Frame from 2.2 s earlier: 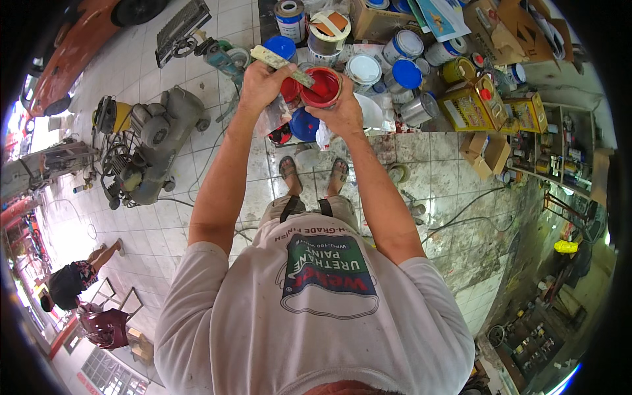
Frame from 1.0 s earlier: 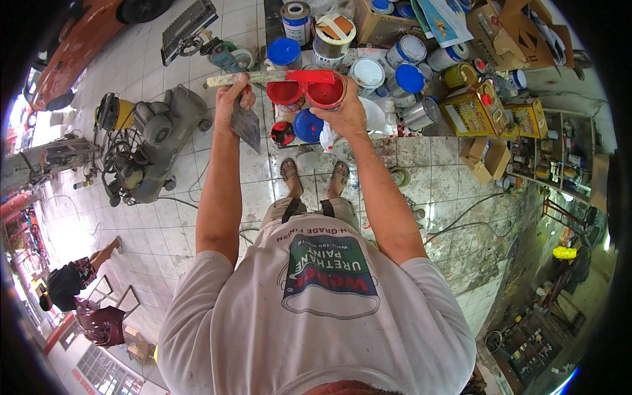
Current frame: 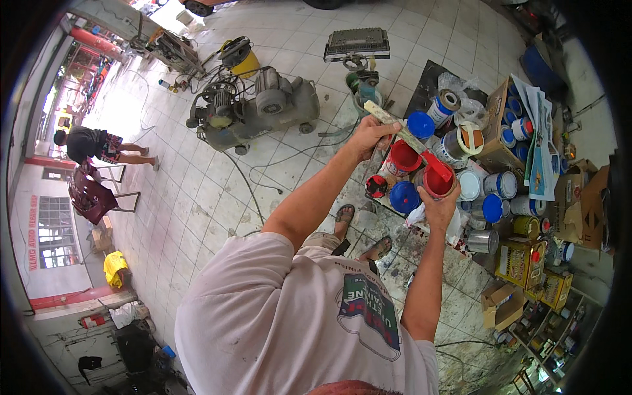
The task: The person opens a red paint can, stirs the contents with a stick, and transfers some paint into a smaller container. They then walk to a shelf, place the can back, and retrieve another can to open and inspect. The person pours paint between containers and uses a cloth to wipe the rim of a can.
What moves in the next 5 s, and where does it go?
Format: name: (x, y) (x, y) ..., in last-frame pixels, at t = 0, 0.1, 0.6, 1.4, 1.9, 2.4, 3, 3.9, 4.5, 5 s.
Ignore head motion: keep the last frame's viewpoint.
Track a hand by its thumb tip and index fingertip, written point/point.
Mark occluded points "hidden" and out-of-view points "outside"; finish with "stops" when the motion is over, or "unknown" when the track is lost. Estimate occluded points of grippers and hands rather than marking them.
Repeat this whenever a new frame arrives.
ribbed can of red paint with red rim: (438, 182) (438, 181) (433, 177) (431, 174) (432, 175) (432, 174) (459, 238) (447, 279) (442, 273) (418, 281)
red-tipped stir stick: (407, 138) (406, 138) (406, 136) (421, 144) (408, 140) (406, 139) (417, 162) (460, 173) (471, 177) (471, 177)
flat metal scraper: (365, 157) (366, 156) (368, 152) (381, 159) (363, 159) (363, 160) (371, 176) (440, 207) (334, 191) (346, 184)
paint-stained white rag: (416, 215) (416, 215) (412, 213) (409, 213) (410, 214) (409, 212) (425, 267) (423, 302) (418, 296) (387, 299)
left hand: (399, 126)/(397, 130) (397, 126)/(395, 130) (397, 121)/(391, 124) (414, 131)/(409, 130) (390, 118)/(381, 127) (391, 119)/(385, 124) (403, 136)/(398, 139) (445, 164)/(449, 168) (358, 170)/(355, 168) (363, 175)/(362, 174)
right hand: (418, 188)/(454, 174) (419, 188)/(453, 174) (415, 187)/(449, 173) (414, 185)/(449, 176) (413, 186)/(449, 176) (414, 183)/(449, 175) (437, 242)/(476, 237) (432, 284)/(461, 277) (426, 278)/(459, 271) (400, 280)/(435, 285)

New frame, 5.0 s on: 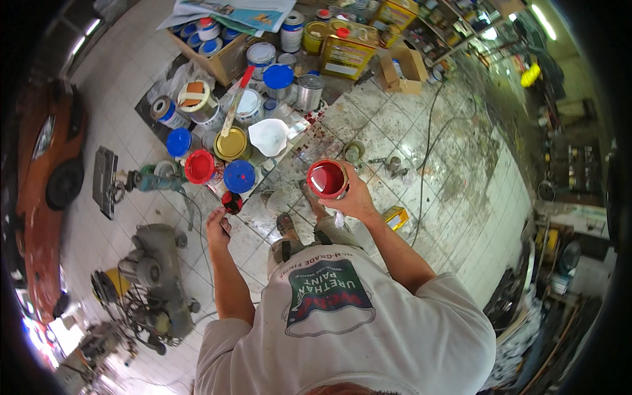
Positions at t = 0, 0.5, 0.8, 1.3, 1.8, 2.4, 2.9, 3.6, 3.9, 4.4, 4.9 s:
ribbed can of red paint with red rim: (328, 181) (360, 189) (408, 188) (470, 195) (492, 174) (509, 171) (527, 167) (507, 134) (519, 124) (524, 117) (540, 117)
flat metal scraper: (226, 227) hidden hidden hidden (469, 166) (505, 160) hidden hidden hidden hidden (539, 113)
paint-stained white rag: (340, 218) (381, 224) (404, 227) (457, 222) (492, 198) (501, 189) (523, 185) (516, 197) (514, 201) (541, 156) hidden
grey can lid with red underside: (232, 202) (377, 202) (466, 202) (503, 196) (516, 168) (530, 173) (544, 168) (523, 138) (534, 129) (537, 121) (549, 121)
left hand: (221, 209)/(219, 209) (317, 195)/(320, 190) (395, 197)/(407, 196) (465, 194)/(470, 185) (497, 171)/(483, 162) (517, 170)/(510, 167) (532, 166)/(526, 163) (511, 134)/(504, 131) (521, 124)/(517, 125) (526, 118)/(522, 119) (542, 117)/(539, 115)
right hand: (322, 201)/(337, 161) (350, 210)/(374, 175) (400, 203)/(420, 175) (457, 201)/(473, 187) (490, 177)/(502, 171) (512, 175)/(505, 177) (531, 170)/(522, 173) (507, 212)/(503, 218) (515, 198)/(514, 203) (542, 155)/(541, 158) (531, 174)/(529, 177)

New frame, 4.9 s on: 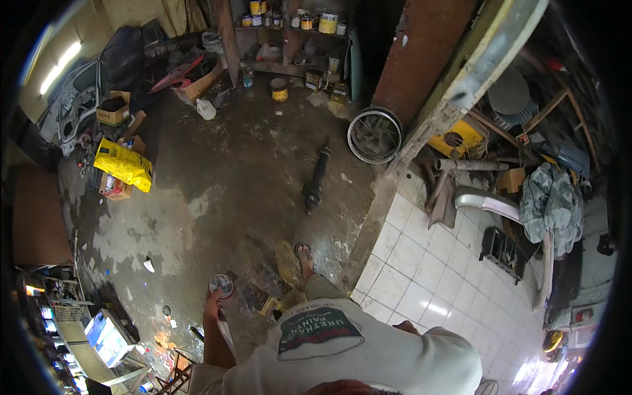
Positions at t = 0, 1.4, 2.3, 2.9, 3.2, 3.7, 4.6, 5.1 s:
ribbed can of red paint with red rim: (221, 289) (303, 35) (327, 8) outside outside stops
flat metal scraper: (226, 334) hidden hidden hidden hidden hidden (331, 22) (335, 18)
paint-stained white rag: hidden (307, 54) (325, 20) (324, 7) outside outside (334, 20) (338, 19)
grey can lid with red underside: (221, 285) (300, 28) (326, 2) outside outside stops
left hand: (219, 292)/(218, 289) (299, 36)/(302, 48) outside outside outside outside outside (328, 14)/(328, 15)
right hand: (389, 326)/(394, 330) (301, 52)/(317, 36) (321, 18)/(338, 14) (318, 3)/(333, 2) outside outside (348, 15)/(340, 19) (350, 13)/(347, 17)

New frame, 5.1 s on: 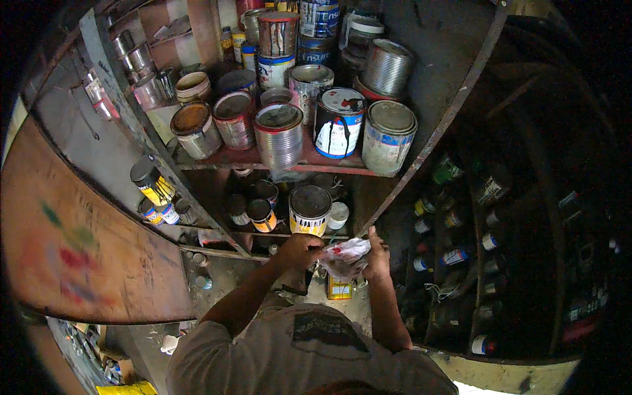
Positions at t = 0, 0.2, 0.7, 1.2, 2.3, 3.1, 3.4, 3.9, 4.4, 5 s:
flat metal scraper: (342, 261) (349, 252) (342, 252) (372, 277) (355, 255) (368, 297) (374, 313) (384, 332) (383, 335) (377, 330)
paint-stained white rag: (348, 251) (366, 255) (362, 278) (358, 300) (357, 287) (313, 340) (311, 352) (327, 374) (330, 385) (322, 385)
shiny silver ribbed can: (386, 68) (386, 68) (386, 68) (381, 66) (345, 215) (338, 317) (341, 335) (355, 360) (348, 355) (343, 352)
dark can lid with red underside: (392, 48) (392, 48) (392, 48) (388, 47) (325, 202) (332, 306) (334, 328) (347, 358) (363, 394) (356, 386)
left hand: (326, 257)/(323, 250) (315, 238)/(309, 233) (358, 211)/(356, 190) (392, 71)/(383, 17) (321, 241)/(340, 163) (315, 339)/(363, 311) (342, 361)/(364, 335) (364, 385)/(375, 370) outside/(372, 390) (355, 394)/(369, 372)
right hand: (374, 228)/(365, 232) (382, 223)/(378, 227) (327, 255)/(333, 245) (372, 289)/(377, 290) (367, 263)/(382, 238) (362, 325)/(354, 302) (363, 345)/(359, 318) (378, 359)/(368, 336) (387, 363)/(376, 344) (384, 359)/(371, 341)

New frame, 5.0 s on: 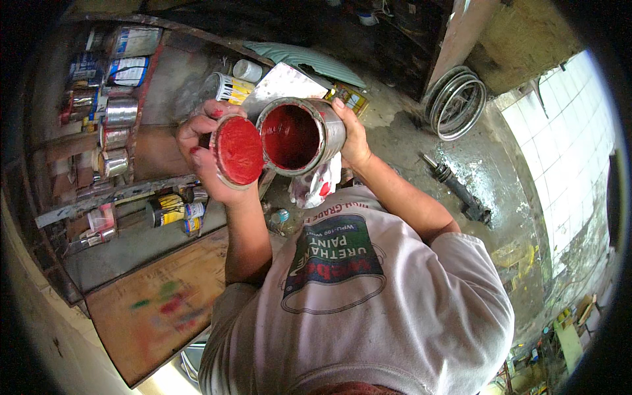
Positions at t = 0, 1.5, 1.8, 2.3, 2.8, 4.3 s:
flat metal scraper: (281, 85) (282, 94) (289, 94) (283, 81) (372, 124) hidden
paint-stained white rag: (315, 185) (342, 160) (351, 155) (349, 136) (382, 127) hidden
shiny silver ribbed can: (301, 135) (317, 105) (321, 98) (311, 92) (252, 127) (99, 41)
dark can lid with red underside: (238, 150) (325, 94) (329, 83) (318, 68) (260, 95) (82, 46)
left hand: (197, 159)/(210, 125) (339, 124)/(302, 98) (346, 118)/(312, 92) (330, 105)/(299, 84) (285, 106)/(253, 98) (85, 55)/(73, 50)
right hand: (336, 98)/(308, 98) (354, 84)/(324, 81) (360, 81)/(330, 77) (350, 66)/(321, 65) (369, 65)/(348, 78) (375, 105)/(379, 105)

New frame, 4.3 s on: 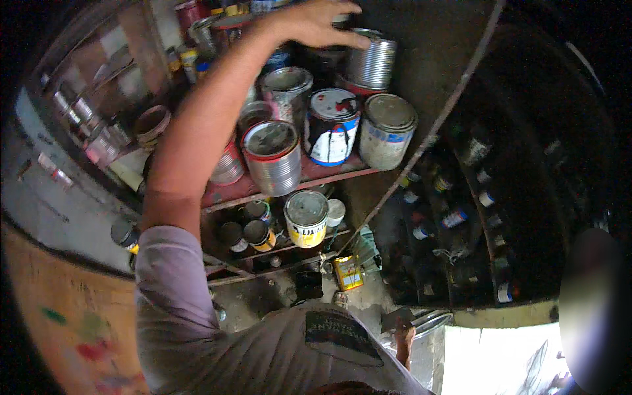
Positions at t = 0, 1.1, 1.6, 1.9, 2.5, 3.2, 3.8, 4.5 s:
cream plastic tub: (153, 126) (153, 126) (153, 126) (169, 127) (136, 89) (195, 81) (212, 79) hidden
left hand: (352, 43)/(346, 6) (156, 97)/(167, 76) (142, 128)/(135, 100) (171, 139)/(165, 115) (151, 96)/(129, 84) (197, 108)/(173, 81) (153, 150)/(143, 141) (203, 267)/(195, 261)
right hand: (399, 319)/(399, 318) (407, 319)/(413, 317) (403, 324)/(409, 322) (404, 322)/(411, 320) (401, 333)/(407, 331) (400, 310)/(406, 306) (397, 292)/(403, 287) (400, 285)/(402, 279)

